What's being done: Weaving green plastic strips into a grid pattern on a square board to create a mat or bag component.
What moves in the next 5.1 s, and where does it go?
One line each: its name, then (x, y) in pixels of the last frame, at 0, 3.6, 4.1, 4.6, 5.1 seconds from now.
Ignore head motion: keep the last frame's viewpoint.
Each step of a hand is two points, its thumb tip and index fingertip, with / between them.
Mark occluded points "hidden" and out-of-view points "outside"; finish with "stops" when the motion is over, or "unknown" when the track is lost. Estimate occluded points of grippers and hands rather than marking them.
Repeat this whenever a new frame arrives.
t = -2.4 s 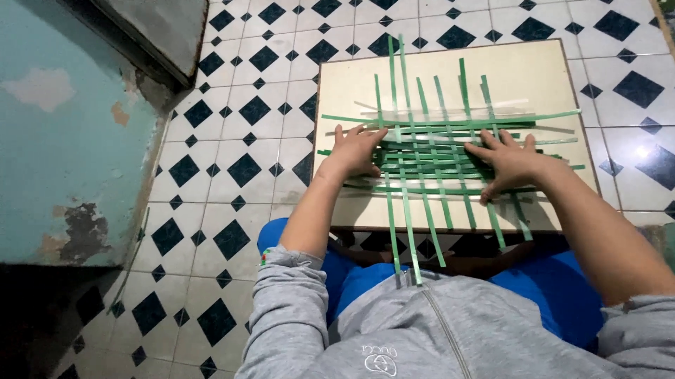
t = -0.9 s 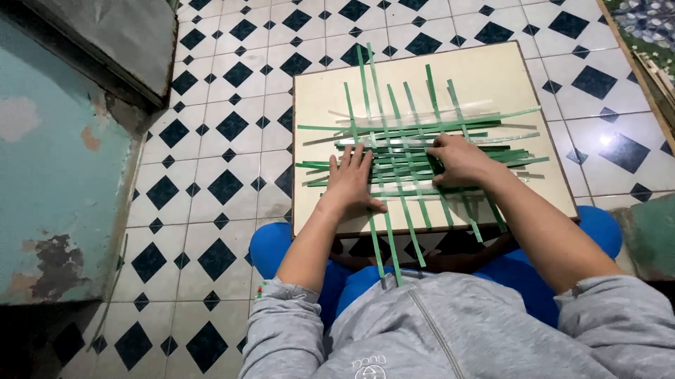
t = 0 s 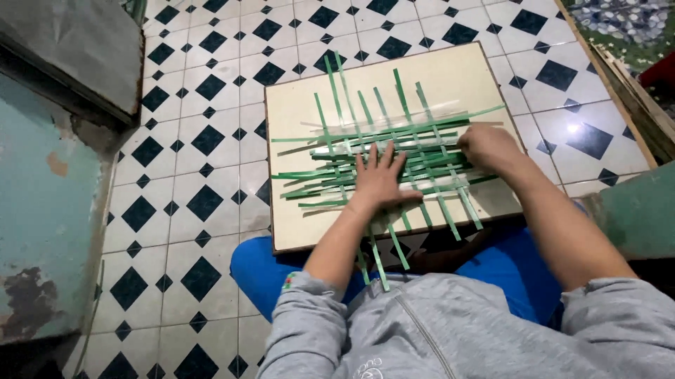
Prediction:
right hand: (463, 149)/(462, 151) (458, 112)/(453, 107) (419, 142)/(417, 138) stops

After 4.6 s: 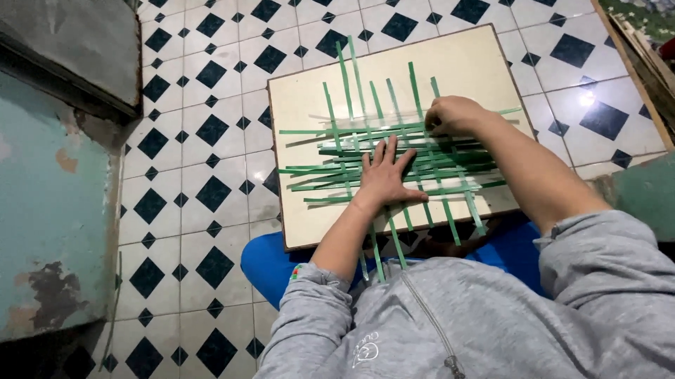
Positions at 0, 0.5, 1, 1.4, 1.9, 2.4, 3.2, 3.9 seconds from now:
left hand: (428, 199)/(413, 152) (429, 198)/(414, 152) (427, 195)/(411, 146) (426, 189)/(408, 143) (426, 188)/(407, 144) (425, 188)/(408, 143) (428, 185)/(409, 139) (402, 196)/(383, 140)
right hand: (432, 134)/(427, 130) (435, 135)/(427, 129) (419, 123)/(412, 115) (405, 133)/(396, 114) (390, 136)/(386, 113) (355, 131)/(353, 115) (407, 130)/(400, 109) (447, 173)/(426, 131)

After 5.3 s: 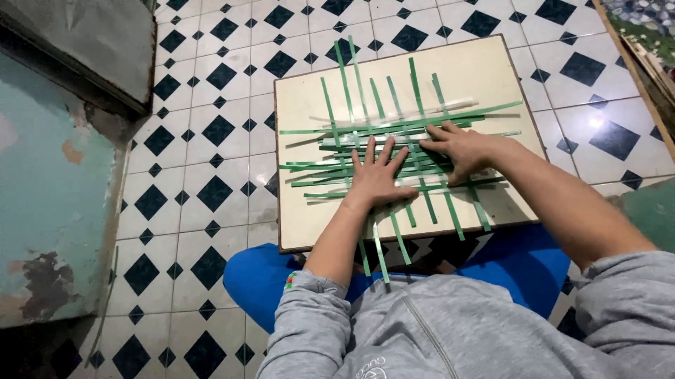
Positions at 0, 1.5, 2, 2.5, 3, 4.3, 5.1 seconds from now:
left hand: (419, 193)/(408, 150) (416, 188)/(407, 151) (416, 186)/(406, 149) (362, 151)/(338, 117) (360, 142)/(339, 131) (392, 137)/(370, 114) (388, 229)/(378, 189)
right hand: (455, 185)/(423, 145) (459, 188)/(427, 148) (462, 192)/(445, 145) (405, 162)/(407, 123) (390, 159)/(396, 122) (414, 129)/(415, 114) (408, 227)/(397, 198)

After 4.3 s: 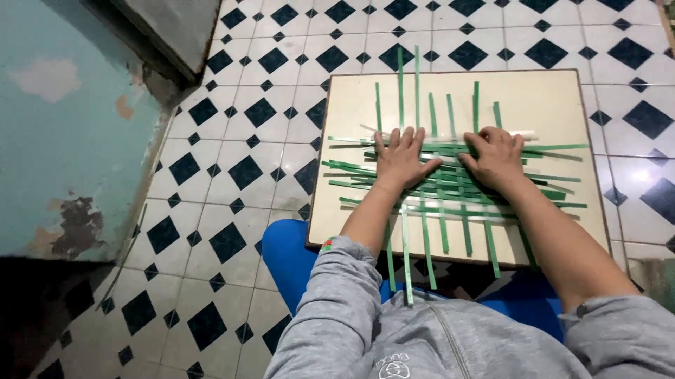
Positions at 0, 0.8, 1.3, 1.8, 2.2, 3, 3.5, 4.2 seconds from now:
woven green plastic strip mat: (441, 177) (440, 181) (424, 178) (423, 183) (421, 181) (428, 171) (430, 180) (426, 178)
left hand: (442, 158)/(422, 130) (419, 251)/(416, 208) (374, 159)/(374, 154) (377, 174)/(362, 160) (377, 174)/(367, 163) (380, 181)/(369, 169) (434, 237)/(435, 228) (473, 271)/(472, 215)
right hand: (463, 154)/(467, 138) (442, 253)/(435, 221) (425, 194)/(423, 180) (388, 168)/(389, 164) (386, 167)/(388, 166) (378, 164)/(376, 160) (501, 236)/(506, 225) (503, 239)/(511, 212)

